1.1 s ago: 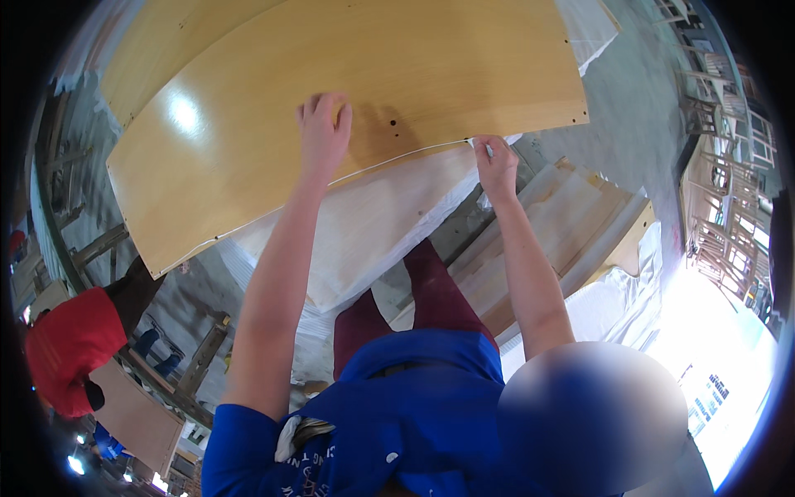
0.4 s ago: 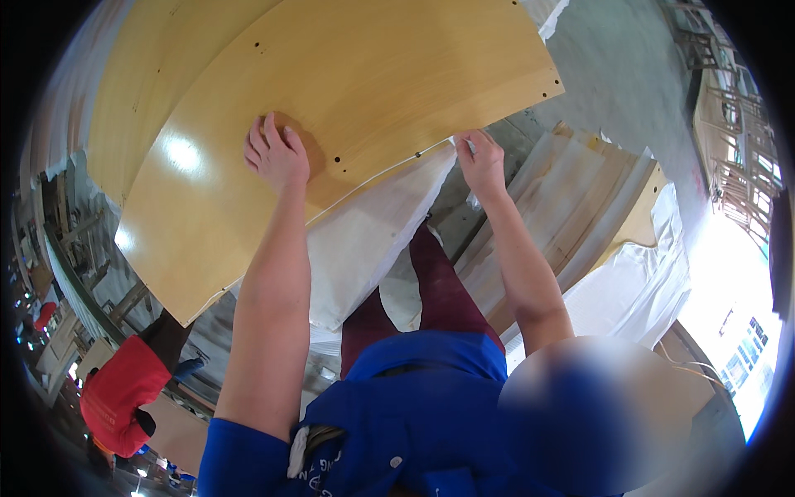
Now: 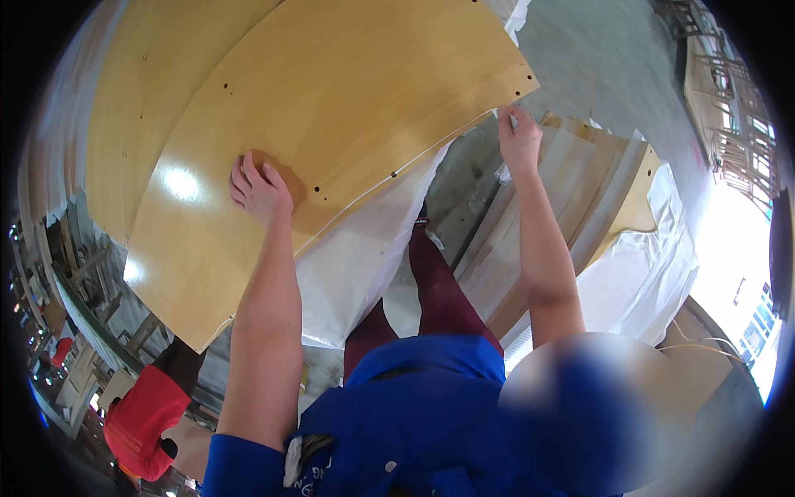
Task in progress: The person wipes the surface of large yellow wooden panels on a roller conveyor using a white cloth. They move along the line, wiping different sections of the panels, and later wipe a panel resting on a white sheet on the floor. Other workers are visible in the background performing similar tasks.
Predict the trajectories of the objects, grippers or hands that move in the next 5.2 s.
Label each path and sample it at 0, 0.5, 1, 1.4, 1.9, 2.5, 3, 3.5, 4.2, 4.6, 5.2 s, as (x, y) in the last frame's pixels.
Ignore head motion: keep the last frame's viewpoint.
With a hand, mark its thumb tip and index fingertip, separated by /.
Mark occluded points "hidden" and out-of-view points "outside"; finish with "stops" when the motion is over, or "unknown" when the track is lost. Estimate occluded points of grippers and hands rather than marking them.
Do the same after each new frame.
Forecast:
small white cloth: (512, 119) (536, 104) (537, 102) (535, 101) (547, 94) (547, 86) (541, 71) (514, 24) (498, 2) (497, 1) outside
right hand: (504, 114)/(504, 111) (529, 94)/(530, 92) (530, 93)/(531, 91) (526, 92)/(527, 91) (541, 87)/(541, 86) (540, 79)/(538, 77) (532, 63)/(532, 63) (505, 17)/(505, 17) outside outside outside

